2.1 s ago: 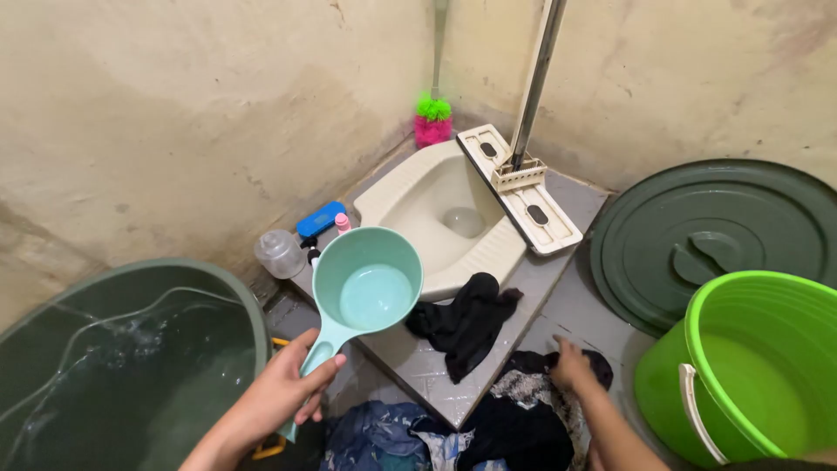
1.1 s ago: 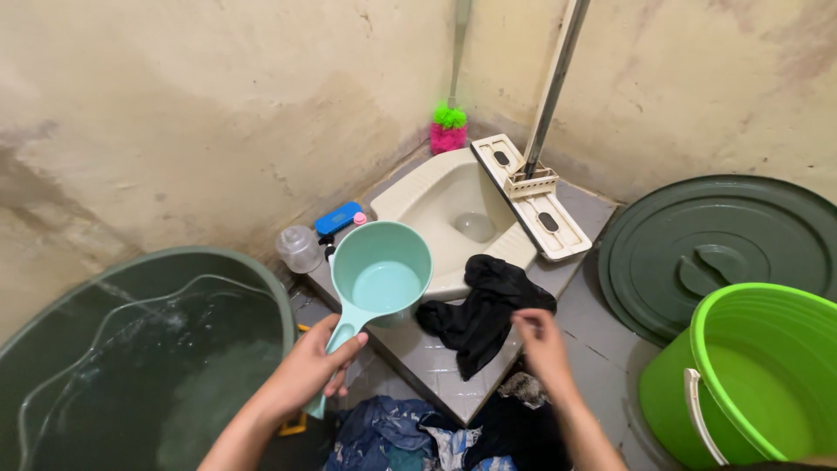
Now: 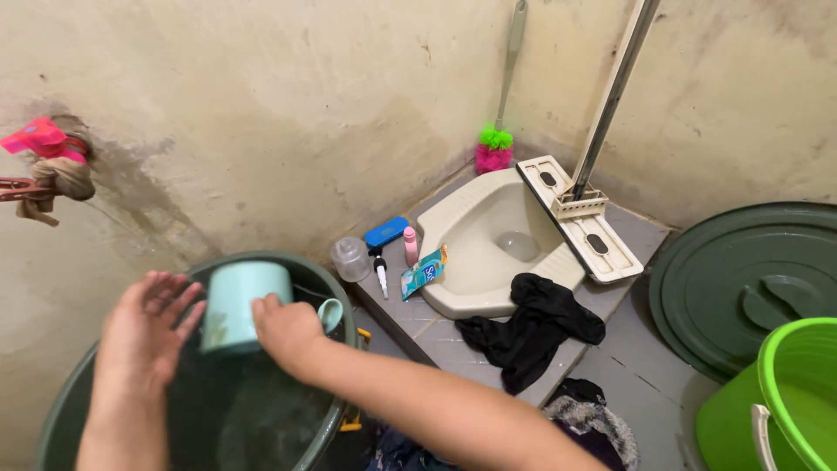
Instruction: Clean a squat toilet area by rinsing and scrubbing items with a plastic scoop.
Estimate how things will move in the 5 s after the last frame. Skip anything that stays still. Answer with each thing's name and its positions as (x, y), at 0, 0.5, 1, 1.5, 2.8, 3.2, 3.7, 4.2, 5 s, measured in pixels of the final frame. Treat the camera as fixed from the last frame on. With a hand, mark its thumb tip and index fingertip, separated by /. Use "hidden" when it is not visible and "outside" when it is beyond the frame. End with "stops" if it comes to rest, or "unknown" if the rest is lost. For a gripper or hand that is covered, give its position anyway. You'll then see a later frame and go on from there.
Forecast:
teal plastic scoop: (249, 305) (252, 322) (454, 223) (589, 305) (596, 280) (588, 286) (572, 283) (571, 291) (559, 298)
black garment: (521, 336) (521, 336) (521, 336) (528, 338) (530, 330) (498, 344) (517, 343) (517, 345) (505, 351)
left hand: (148, 276)/(166, 278) (204, 262)/(213, 246) (429, 361)/(437, 340) (535, 381)/(524, 332) (528, 333)/(536, 313) (527, 360)/(516, 319) (501, 331)/(501, 314) (518, 360)/(522, 331) (503, 341)/(495, 339)
right hand: (265, 328)/(253, 309) (250, 350)/(265, 358) (497, 254)/(500, 265) (617, 341)/(627, 349) (622, 313)/(636, 322) (616, 320)/(637, 323) (599, 317)/(619, 323) (594, 324)/(613, 328) (589, 333)/(608, 325)

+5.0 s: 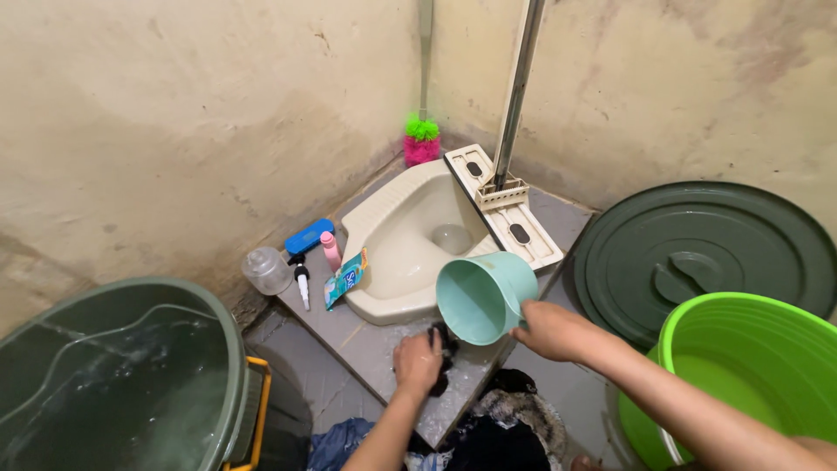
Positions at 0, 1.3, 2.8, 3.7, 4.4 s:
teal plastic scoop: (483, 298) (480, 293) (491, 283) (471, 305) (478, 291)
left hand: (439, 344)/(431, 342) (477, 401)/(483, 381) (461, 358)/(450, 329) (440, 339)/(445, 336) (412, 303)/(419, 304)
right hand: (512, 333)/(531, 322) (510, 322)/(521, 328) (527, 323)/(546, 311) (503, 341)/(519, 331) (505, 329)/(523, 323)

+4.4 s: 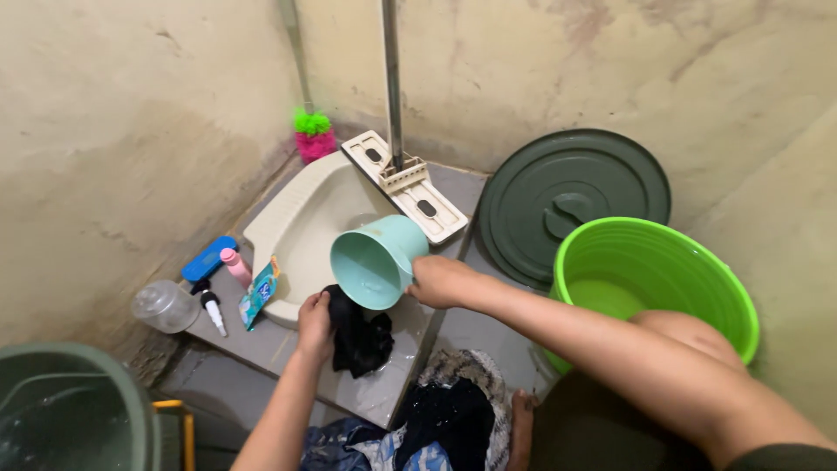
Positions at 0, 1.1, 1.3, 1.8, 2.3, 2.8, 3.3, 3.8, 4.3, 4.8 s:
teal plastic scoop: (377, 264) (366, 272) (367, 278) (353, 284) (368, 285) (365, 288) (366, 285) (365, 283) (366, 276) (368, 277)
black garment: (358, 335) (365, 344) (368, 345) (368, 348) (368, 349) (365, 348) (366, 345) (362, 345) (359, 334) (367, 342)
left hand: (326, 292)/(334, 292) (359, 318)/(349, 311) (361, 322)/(345, 300) (362, 329)/(352, 310) (360, 331)/(346, 306) (354, 329)/(343, 306) (354, 326)/(344, 308) (350, 325)/(337, 312) (379, 349)/(353, 315) (369, 341)/(363, 317)
right hand: (407, 292)/(423, 283) (400, 296)/(416, 287) (398, 300)/(412, 290) (390, 308)/(403, 292) (401, 311)/(412, 309) (401, 317)/(410, 313) (402, 316)/(409, 309) (401, 317)/(413, 300) (406, 315)/(417, 296) (405, 315)/(412, 293)

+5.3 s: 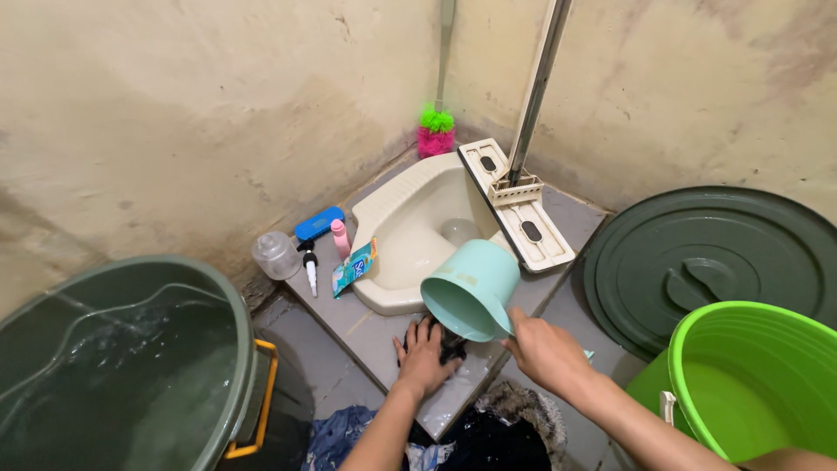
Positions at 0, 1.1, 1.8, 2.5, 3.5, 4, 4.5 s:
teal plastic scoop: (471, 290) (456, 294) (563, 229) (770, 339) (466, 291) (475, 286) (471, 276)
left hand: (459, 365)/(438, 324) (464, 355)/(444, 328) (463, 353)/(444, 330) (459, 362)/(442, 332) (447, 338)/(434, 307) (464, 374)/(462, 325) (424, 323)/(418, 308)
right hand: (504, 342)/(520, 327) (501, 344)/(505, 325) (593, 278)/(603, 275) (815, 378)/(821, 391) (502, 350)/(517, 335) (512, 349)/(526, 331) (518, 341)/(525, 328)

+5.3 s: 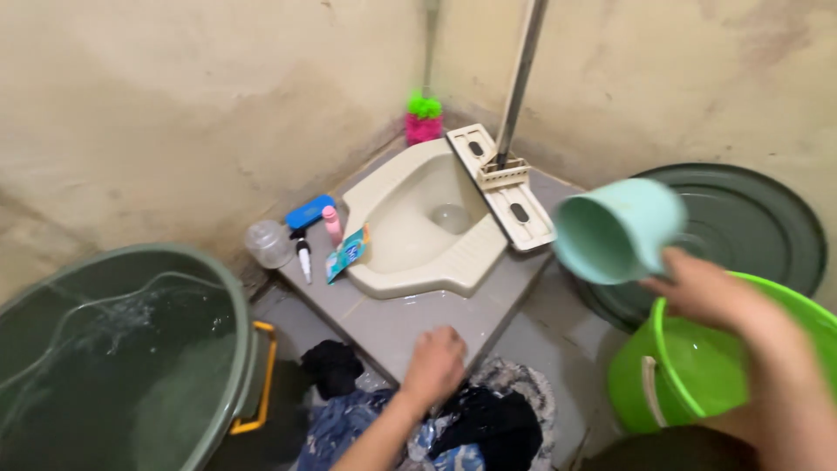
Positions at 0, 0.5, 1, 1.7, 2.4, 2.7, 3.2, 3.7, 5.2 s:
teal plastic scoop: (617, 232) (748, 336) (764, 242) (544, 258) (558, 245) (547, 248) (536, 255) (505, 260) (494, 272)
black and blue patterned garment: (487, 429) (503, 433) (492, 317) (471, 313) (481, 318) (480, 317) (473, 316) (472, 320) (461, 334)
left hand: (457, 363)/(461, 348) (496, 414)/(493, 396) (443, 252)/(454, 260) (434, 282)/(421, 274) (435, 294)/(425, 288) (435, 294)/(424, 289) (438, 293)/(423, 288) (463, 324)/(422, 286) (449, 315)/(437, 317)
right hand: (649, 284)/(668, 276) (793, 389)/(791, 389) (786, 277)/(784, 294) (586, 282)/(588, 297) (592, 275)/(597, 290) (580, 280)/(586, 296) (560, 281)/(561, 297) (532, 307)/(538, 320) (527, 318)/(544, 301)

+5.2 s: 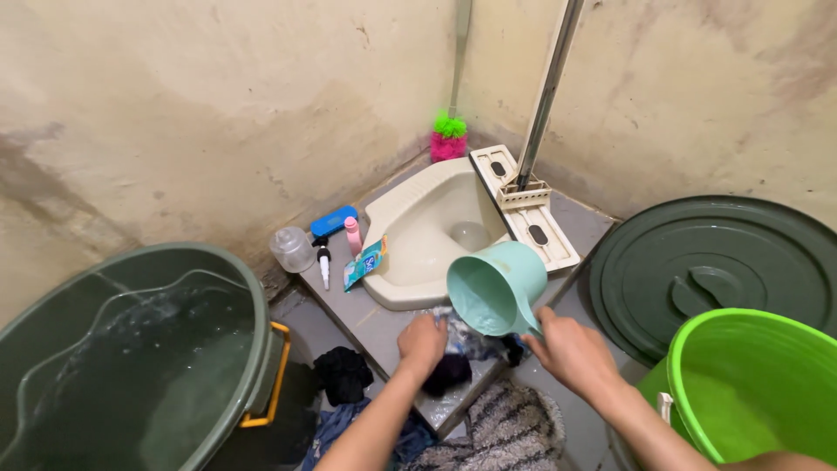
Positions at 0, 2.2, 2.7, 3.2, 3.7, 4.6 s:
teal plastic scoop: (494, 288) (499, 280) (504, 282) (499, 290) (504, 290) (778, 292)
left hand: (451, 329)/(439, 330) (471, 299)/(468, 280) (477, 300)/(475, 278) (471, 306)/(470, 284) (476, 309)/(473, 287) (470, 369)/(465, 335)

